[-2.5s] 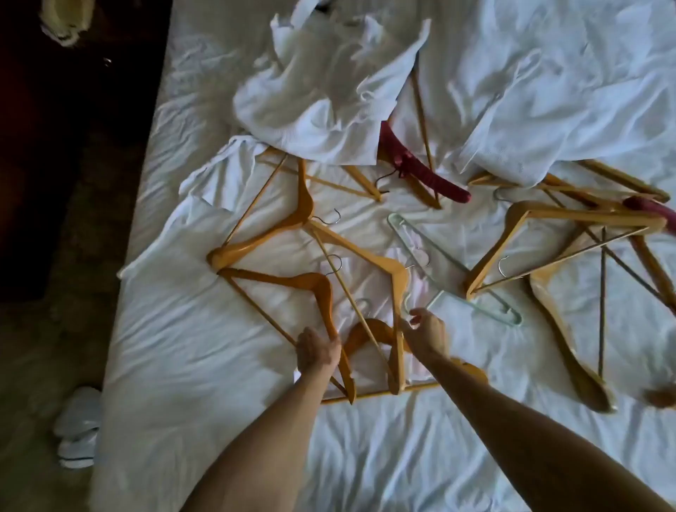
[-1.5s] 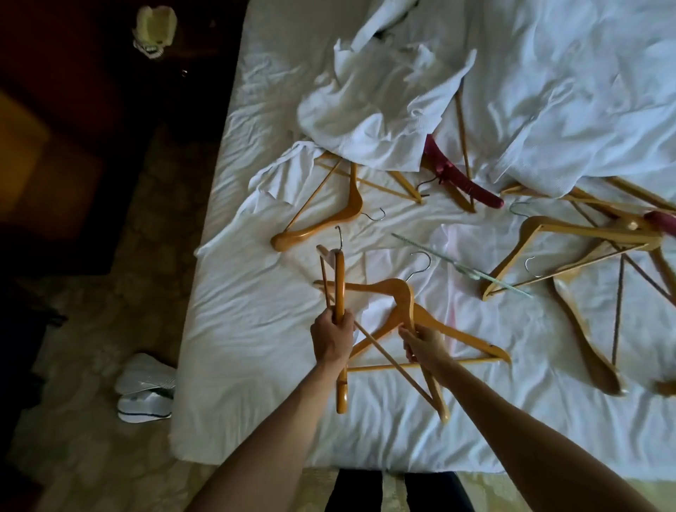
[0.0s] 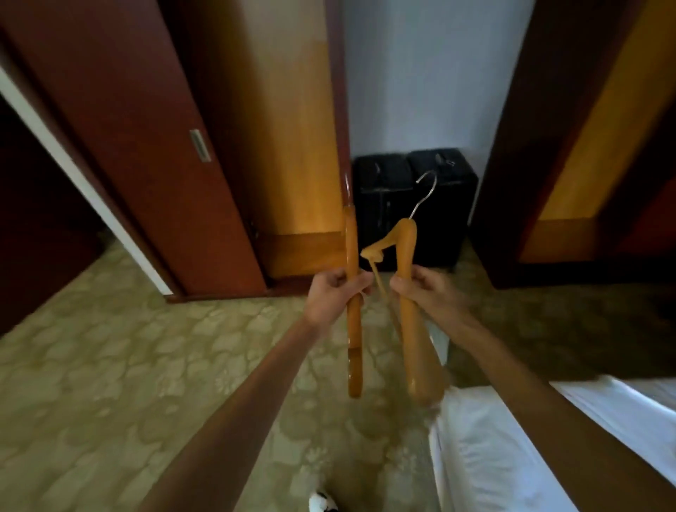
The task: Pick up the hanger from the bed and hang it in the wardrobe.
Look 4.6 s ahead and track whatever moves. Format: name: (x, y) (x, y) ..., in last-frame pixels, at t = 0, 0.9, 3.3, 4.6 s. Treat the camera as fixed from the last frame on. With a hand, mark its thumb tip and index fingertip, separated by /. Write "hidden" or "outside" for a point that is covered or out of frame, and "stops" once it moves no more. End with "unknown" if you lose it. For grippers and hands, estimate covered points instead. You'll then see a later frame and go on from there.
slim wooden hanger: (353, 290) (250, 122) outside hidden
wide-shouldered wooden hanger: (407, 280) (280, 128) outside hidden
left hand: (370, 276)/(372, 285) (258, 116)/(260, 126) outside (308, 266)/(304, 266)
right hand: (392, 281)/(391, 282) (267, 122)/(272, 125) (302, 7)/(307, 3) (258, 298)/(258, 298)

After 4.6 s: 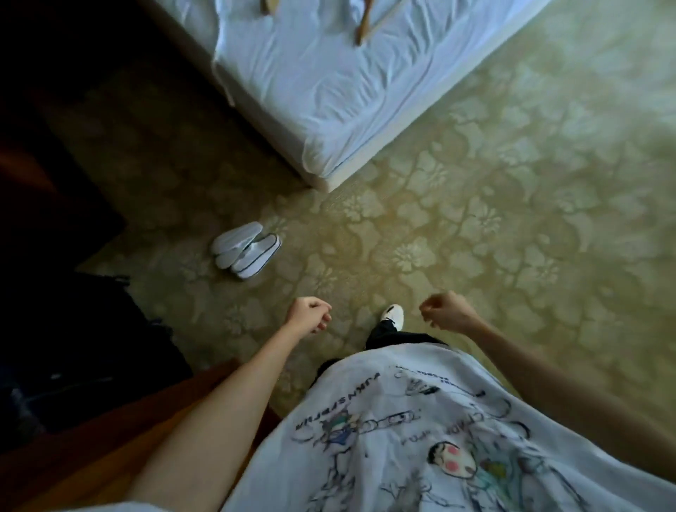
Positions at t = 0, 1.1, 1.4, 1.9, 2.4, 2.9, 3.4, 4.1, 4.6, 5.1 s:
left hand: (324, 310)/(330, 314) (446, 38)/(449, 44) outside outside outside outside outside outside outside outside
right hand: (428, 312)/(425, 317) (534, 64)/(527, 66) (580, 52)/(572, 55) outside outside outside outside outside outside outside

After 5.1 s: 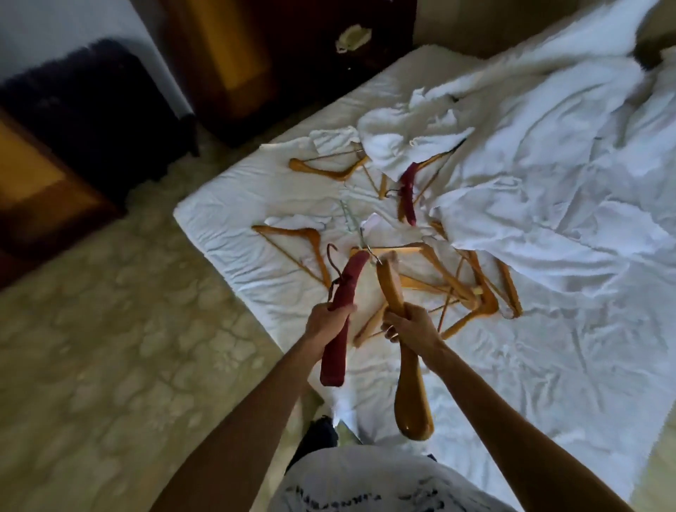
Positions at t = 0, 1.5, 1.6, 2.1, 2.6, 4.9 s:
red padded hanger: (341, 308) outside outside outside outside outside
wide-shouldered wooden hanger: (402, 333) outside outside outside outside outside
left hand: (356, 308)/(351, 320) outside outside outside outside outside
right hand: (387, 318)/(386, 320) outside outside outside outside outside

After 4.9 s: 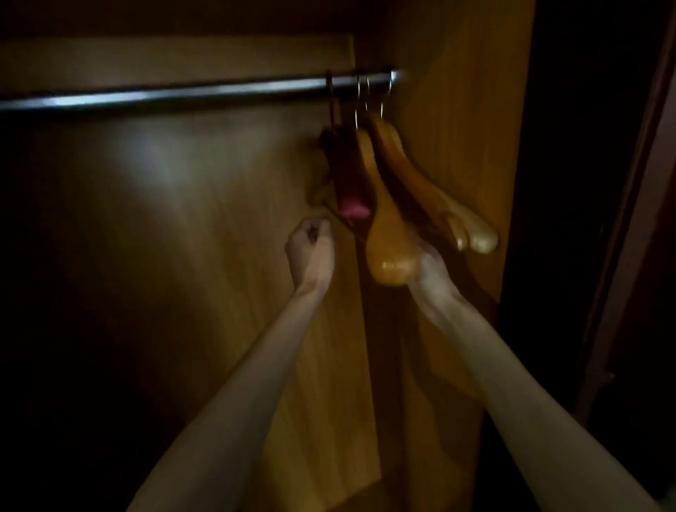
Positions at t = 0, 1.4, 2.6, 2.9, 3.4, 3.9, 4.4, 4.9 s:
left hand: (322, 223)/(334, 231) outside unknown

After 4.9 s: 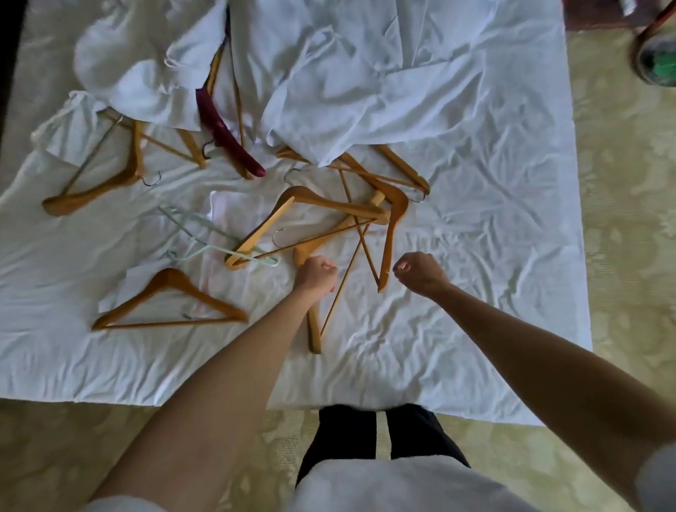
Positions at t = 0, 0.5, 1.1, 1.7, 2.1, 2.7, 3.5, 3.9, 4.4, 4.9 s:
wide-shouldered wooden hanger: (300, 202) (302, 200) (291, 202) (303, 259) (236, 382) outside outside outside outside outside
slim wooden hanger: (393, 203) (395, 205) (411, 224) (409, 258) (337, 326) outside outside outside outside hidden
left hand: (332, 269)/(337, 269) (309, 206)/(288, 196) (291, 216)/(279, 226) (298, 237)/(295, 258) (202, 348)/(218, 363) outside outside outside outside unknown
right hand: (398, 270)/(394, 271) (382, 236)/(390, 236) (397, 252)/(393, 253) (392, 266)/(390, 268) (308, 347)/(312, 350) outside outside outside outside unknown

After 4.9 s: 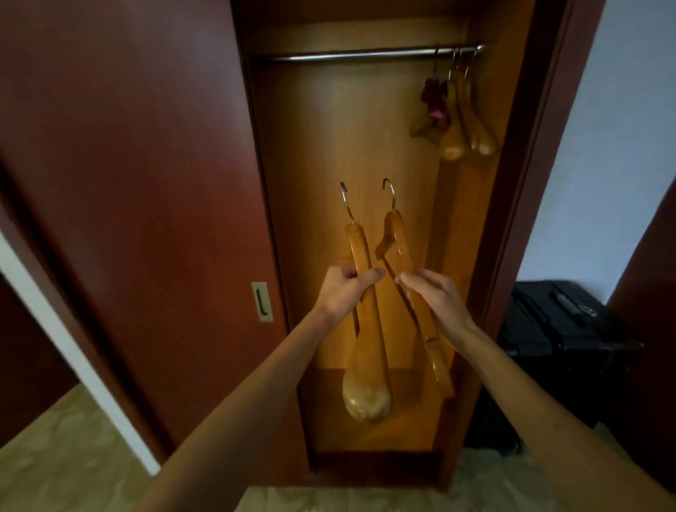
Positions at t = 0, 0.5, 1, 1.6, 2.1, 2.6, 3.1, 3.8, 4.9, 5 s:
wide-shouldered wooden hanger: (365, 306) (374, 149) (385, 105) (400, 117) (423, 118) (415, 122) hidden hidden hidden hidden
slim wooden hanger: (413, 287) (414, 147) (411, 98) (416, 113) (421, 114) (426, 114) hidden hidden hidden hidden
left hand: (384, 271)/(375, 290) (389, 119)/(383, 138) (402, 80)/(397, 92) (416, 93)/(413, 105) (432, 90)/(427, 109) (398, 122)/(401, 141) (401, 307)/(399, 309) (395, 506)/(389, 503) unknown
right hand: (403, 276)/(395, 282) (406, 132)/(399, 144) (405, 80)/(396, 91) (412, 96)/(406, 103) unknown

